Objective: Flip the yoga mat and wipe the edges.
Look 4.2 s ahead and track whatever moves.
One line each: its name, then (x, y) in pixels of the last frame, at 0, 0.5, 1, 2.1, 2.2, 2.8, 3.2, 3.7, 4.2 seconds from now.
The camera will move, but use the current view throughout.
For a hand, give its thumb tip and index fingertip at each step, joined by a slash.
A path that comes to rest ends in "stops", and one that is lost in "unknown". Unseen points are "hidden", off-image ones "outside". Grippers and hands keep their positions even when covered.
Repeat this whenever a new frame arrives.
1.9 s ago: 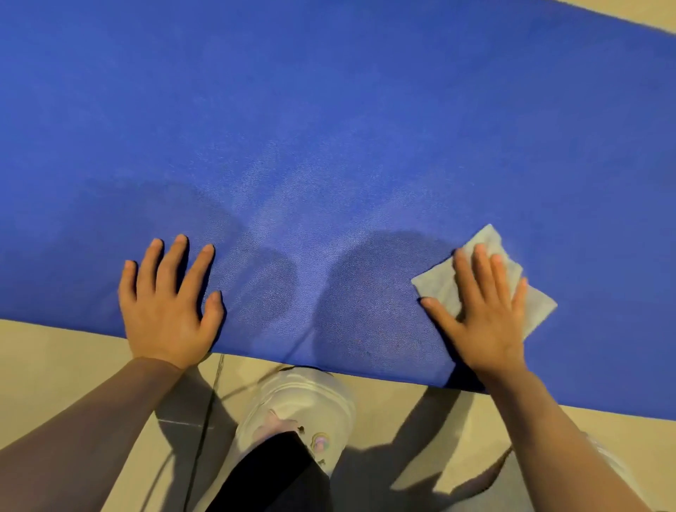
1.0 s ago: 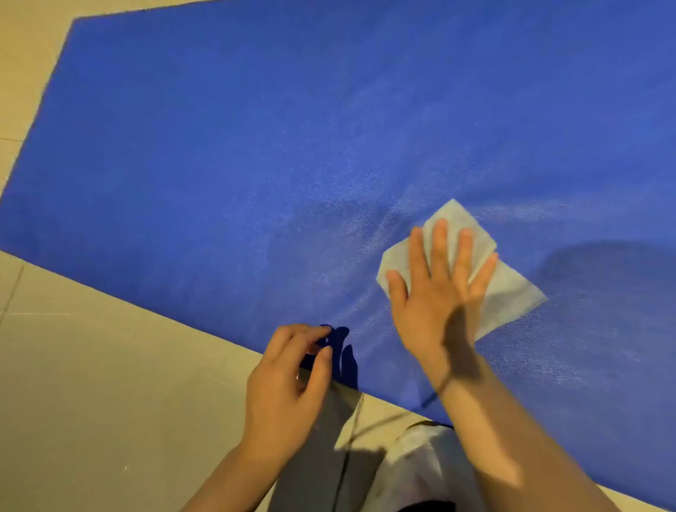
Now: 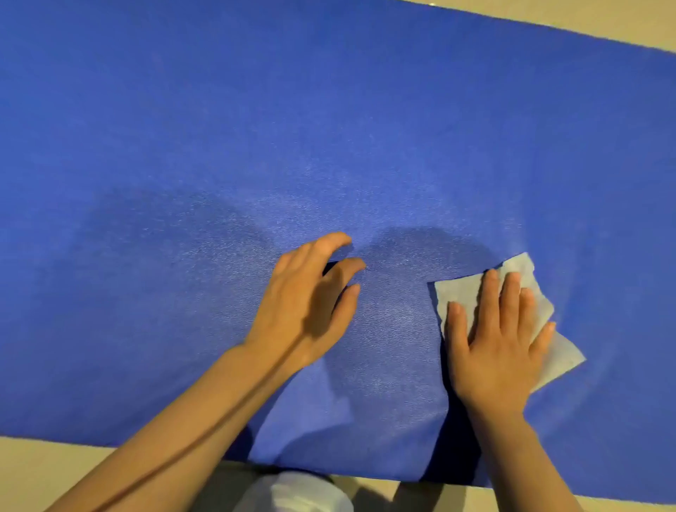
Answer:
white wet wipe: (505, 322) (520, 268) (522, 233) (425, 190) (437, 200) (541, 340) (536, 185) (433, 188) (553, 371)
left hand: (349, 282)/(350, 267) (385, 279)/(377, 246) stops
right hand: (464, 309)/(498, 278) (463, 241)/(498, 217) (463, 219)/(513, 187) (385, 188)/(405, 154) (400, 205)/(406, 175) (492, 322)/(515, 290) (489, 178)/(506, 146) (396, 208)/(393, 170) (508, 333)/(529, 321)

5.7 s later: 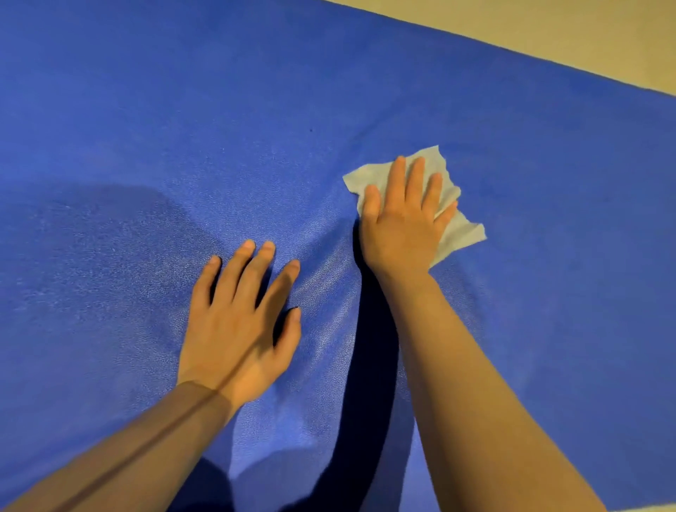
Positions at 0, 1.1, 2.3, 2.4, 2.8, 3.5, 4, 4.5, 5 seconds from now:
white wet wipe: (414, 206) (382, 245) (475, 244) (469, 257) (260, 353) (296, 466) (231, 243) (339, 264) (363, 285)
left hand: (288, 304)/(280, 264) (286, 301)/(282, 260) (286, 302)/(272, 267) (286, 301)/(274, 265) (137, 365)/(124, 324) outside/(44, 383) outside/(27, 384) outside/(45, 385) (210, 366)/(185, 307)
right hand: (376, 185)/(400, 163) (337, 239)/(371, 201) (443, 227)/(467, 204) (444, 238)/(474, 217) (223, 390)/(228, 333) outside/(259, 443) (175, 260)/(226, 207) (289, 282)/(324, 230) (317, 290)/(336, 250)

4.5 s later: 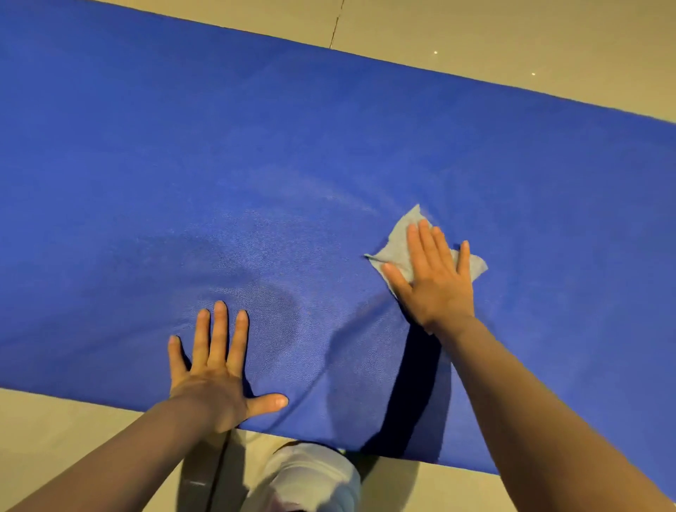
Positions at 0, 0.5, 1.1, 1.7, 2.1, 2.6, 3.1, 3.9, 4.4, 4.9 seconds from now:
white wet wipe: (425, 259) (442, 276) (521, 149) (392, 109) (577, 133) (434, 127) (552, 207) (470, 134) (497, 190) (557, 129)
left hand: (294, 394)/(240, 312) (344, 310)/(315, 277) (392, 214)/(366, 190) (390, 210)/(366, 187) (395, 210)/(369, 189) (394, 211)/(367, 188) stops
right hand: (388, 267)/(412, 234) (408, 276)/(421, 249) (488, 146)/(500, 119) (365, 100)/(383, 70) (552, 111)/(588, 102) (410, 127)/(421, 105) (524, 192)/(546, 186) (448, 117)/(465, 101) (484, 203)/(475, 177) (540, 113)/(564, 112)

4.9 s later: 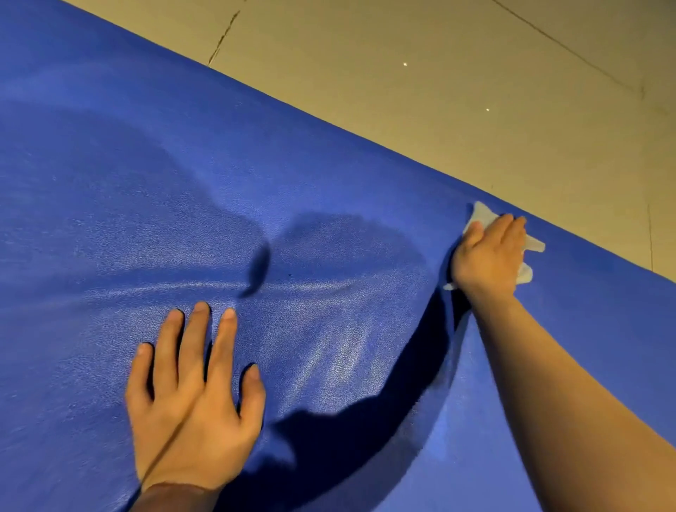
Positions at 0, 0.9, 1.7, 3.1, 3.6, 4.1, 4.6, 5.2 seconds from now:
white wet wipe: (496, 245) (461, 307) outside outside outside (284, 473) (66, 385) outside
left hand: (243, 361)/(217, 315) (243, 365)/(216, 312) outside outside outside outside stops
right hand: (481, 225)/(507, 222) (442, 303)/(465, 279) outside outside outside outside/(259, 447) outside/(23, 369) outside

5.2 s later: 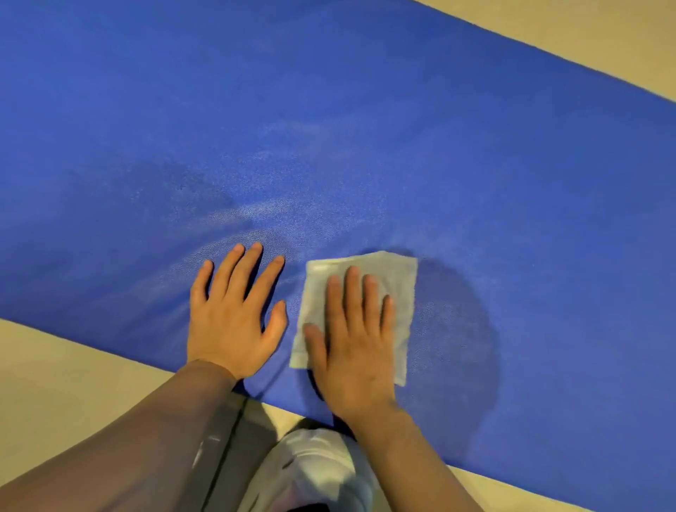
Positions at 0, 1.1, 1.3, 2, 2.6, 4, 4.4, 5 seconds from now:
white wet wipe: (356, 315) (350, 306) (350, 306) (350, 306) (192, 276) (432, 316) (546, 332) (543, 405)
left hand: (278, 297)/(272, 257) (277, 293)/(269, 255) (277, 295)/(269, 255) (346, 310)/(343, 279) (236, 294)/(209, 252) (469, 363)/(467, 319) (592, 386)/(602, 333) (592, 464)/(611, 414)
right hand: (314, 314)/(335, 282) (441, 343)/(438, 359) (444, 342)/(447, 355) (460, 370)/(485, 339) (462, 371)/(488, 340) (545, 404)/(544, 364) (658, 490)/(653, 437) (618, 472)/(647, 439)

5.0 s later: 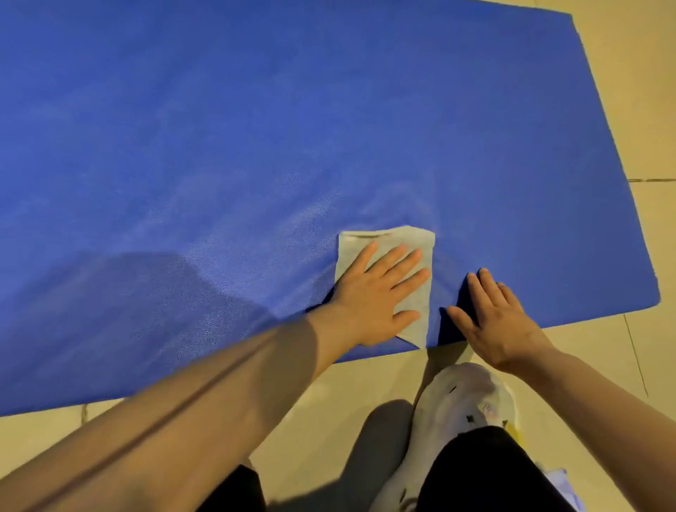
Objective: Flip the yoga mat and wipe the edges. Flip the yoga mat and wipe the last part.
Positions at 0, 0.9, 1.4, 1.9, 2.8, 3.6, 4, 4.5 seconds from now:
blue yoga mat: (169, 169) (169, 169) (169, 169) (169, 169) (143, 117) outside hidden outside
white wet wipe: (384, 283) (371, 263) (372, 326) (362, 300) (467, 219) hidden hidden hidden
left hand: (420, 309)/(428, 264) (401, 311)/(408, 262) (408, 374)/(402, 355) (386, 358)/(413, 290) (489, 244)/(481, 224) unknown
right hand: (448, 306)/(469, 272) (454, 304)/(469, 267) (452, 307)/(468, 269) (446, 338)/(469, 272) outside unknown

